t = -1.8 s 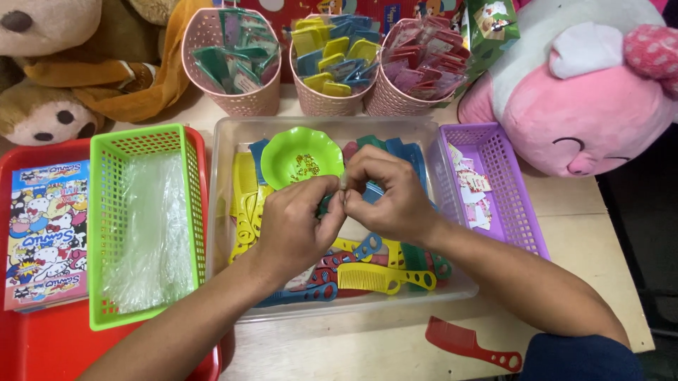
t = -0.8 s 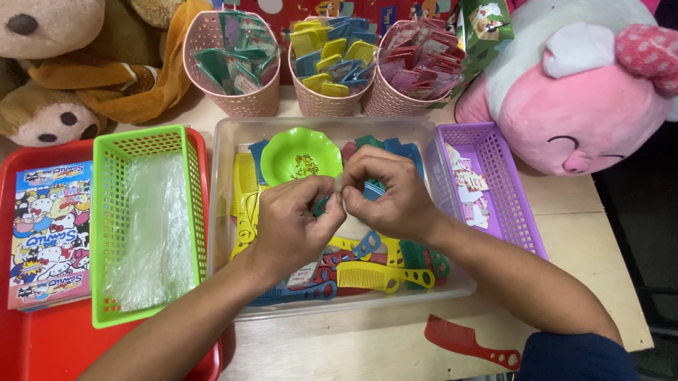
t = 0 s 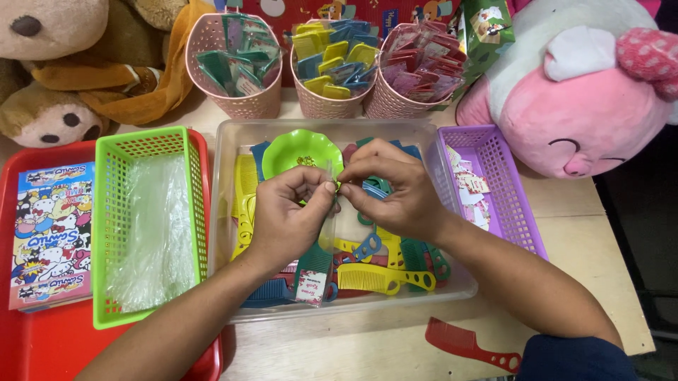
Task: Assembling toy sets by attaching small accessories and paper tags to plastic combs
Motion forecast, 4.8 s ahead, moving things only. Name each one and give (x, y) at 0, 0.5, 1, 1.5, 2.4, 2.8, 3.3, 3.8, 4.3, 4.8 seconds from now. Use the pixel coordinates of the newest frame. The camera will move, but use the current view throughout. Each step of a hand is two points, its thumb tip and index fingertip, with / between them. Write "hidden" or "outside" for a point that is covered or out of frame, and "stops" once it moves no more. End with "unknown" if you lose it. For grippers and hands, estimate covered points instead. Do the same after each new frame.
green comb in clear sleeve with paper tag: (318, 252) (320, 246) (309, 260) (310, 259) (318, 249) (322, 250) (320, 253) (315, 256) (304, 255) (306, 254)
left hand: (332, 182)/(337, 188) (341, 181)/(345, 184) (344, 189)/(346, 193) (349, 192)/(353, 197) (335, 181)/(340, 181) (340, 185)/(346, 184) (337, 182)/(347, 183) (341, 186)/(350, 189) (344, 188)/(344, 194) (344, 192)/(335, 175)
right hand: (342, 181)/(335, 174) (346, 177)/(341, 174) (349, 186)/(344, 188) (350, 185)/(346, 185) (344, 183)/(343, 186) (349, 179)/(344, 183) (345, 184)/(338, 174) (350, 187)/(343, 183) (356, 194)/(348, 197) (353, 194)/(353, 198)

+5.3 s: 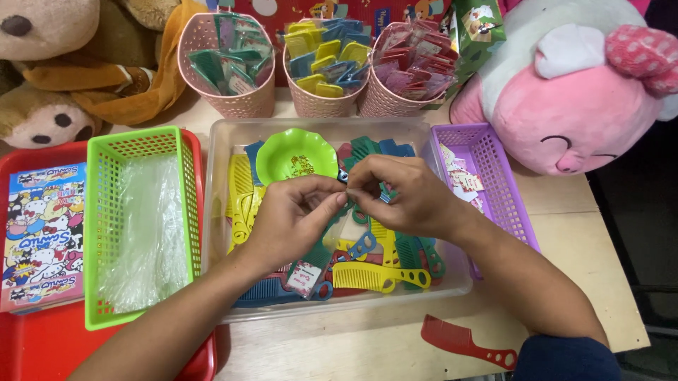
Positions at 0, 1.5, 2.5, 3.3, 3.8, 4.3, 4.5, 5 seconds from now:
green comb in clear sleeve with paper tag: (318, 252) (315, 250) (306, 250) (312, 207) (340, 170) (369, 146) (368, 160) (355, 156)
left hand: (343, 196)/(348, 190) (333, 193)/(338, 196) (324, 188)/(328, 192) (294, 158)/(295, 152) (275, 149)/(269, 142) (325, 191)/(326, 187) (345, 217)/(348, 208) (337, 211)/(340, 185)
right hand: (355, 191)/(349, 191) (337, 196)/(335, 193) (334, 190)/(332, 189) (320, 225)/(322, 188) (361, 187)/(360, 178) (393, 139)/(409, 92) (385, 135)/(388, 114) (358, 155)/(364, 160)

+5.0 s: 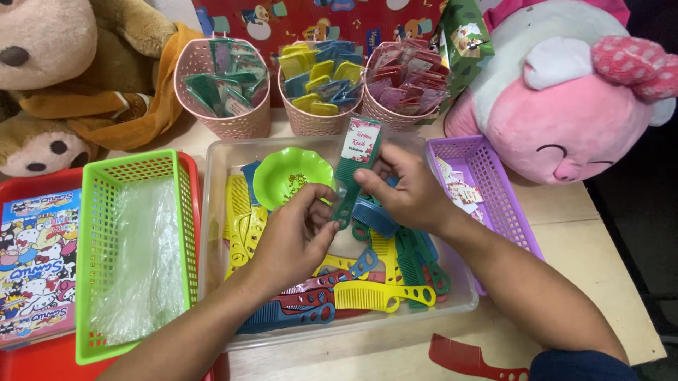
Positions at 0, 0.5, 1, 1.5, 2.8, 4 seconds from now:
green comb in clear sleeve with paper tag: (353, 171) (348, 160) (331, 175) (343, 151) (327, 159) (233, 76)
left hand: (336, 228)/(338, 201) (316, 212)/(326, 179) (326, 223)/(335, 173) (336, 210)/(331, 186) (333, 218)/(330, 200) (224, 103)/(219, 84)
right hand: (355, 171)/(361, 175) (347, 200)/(348, 188) (337, 226)/(347, 190) (341, 209)/(358, 171) (338, 211)/(334, 206) (251, 77)/(240, 27)

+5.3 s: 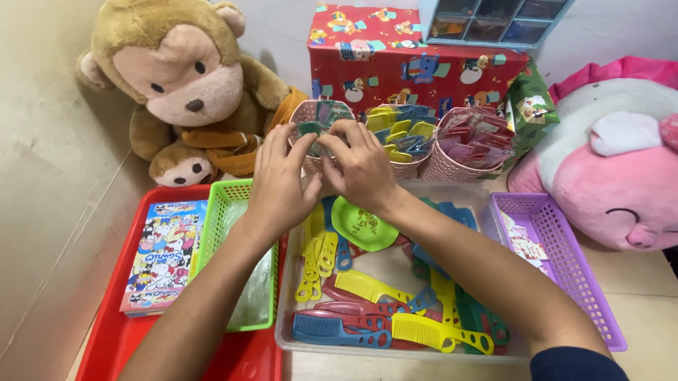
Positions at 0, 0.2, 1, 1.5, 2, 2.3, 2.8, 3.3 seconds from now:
empty clear plastic sleeve: hidden hidden (240, 270) (240, 263) (327, 236) (407, 252) (438, 253) (424, 247)
left hand: (317, 179)/(314, 140) (286, 197)/(288, 171) (242, 248)/(243, 214) (212, 246)/(232, 217) (314, 256)/(317, 209) (407, 214)/(410, 240) (423, 218)/(421, 241) (431, 226)/(422, 225)
right hand: (324, 157)/(322, 142) (300, 182)/(299, 173) (259, 232)/(252, 228) (251, 225)/(249, 227) (346, 230)/(345, 225) (416, 257)/(411, 227) (440, 226)/(442, 235) (433, 234)/(428, 233)

